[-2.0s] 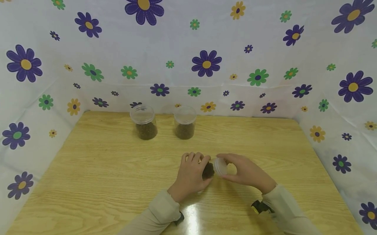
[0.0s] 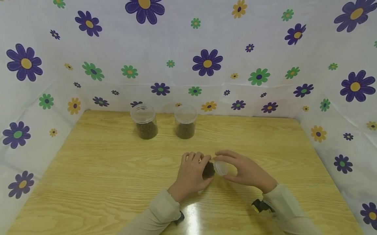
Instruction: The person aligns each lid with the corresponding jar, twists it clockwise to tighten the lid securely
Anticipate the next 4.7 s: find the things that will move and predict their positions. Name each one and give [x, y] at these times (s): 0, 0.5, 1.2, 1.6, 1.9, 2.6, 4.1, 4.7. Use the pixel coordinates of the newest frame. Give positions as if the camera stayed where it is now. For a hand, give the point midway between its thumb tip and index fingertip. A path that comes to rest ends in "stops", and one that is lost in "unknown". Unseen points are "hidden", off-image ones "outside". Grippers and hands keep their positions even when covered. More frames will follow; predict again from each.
small clear jar with dark contents: [209, 170] [209, 169] [209, 169] [210, 169] [209, 169] [209, 169] [216, 162] [230, 142]
small translucent plastic lid: [221, 167] [221, 167] [221, 166] [221, 166] [221, 166] [220, 166] [220, 152] [234, 132]
left hand: [204, 164] [204, 164] [204, 164] [204, 164] [204, 164] [203, 164] [211, 156] [223, 136]
right hand: [211, 165] [210, 165] [210, 163] [210, 163] [208, 164] [209, 165] [214, 153] [225, 132]

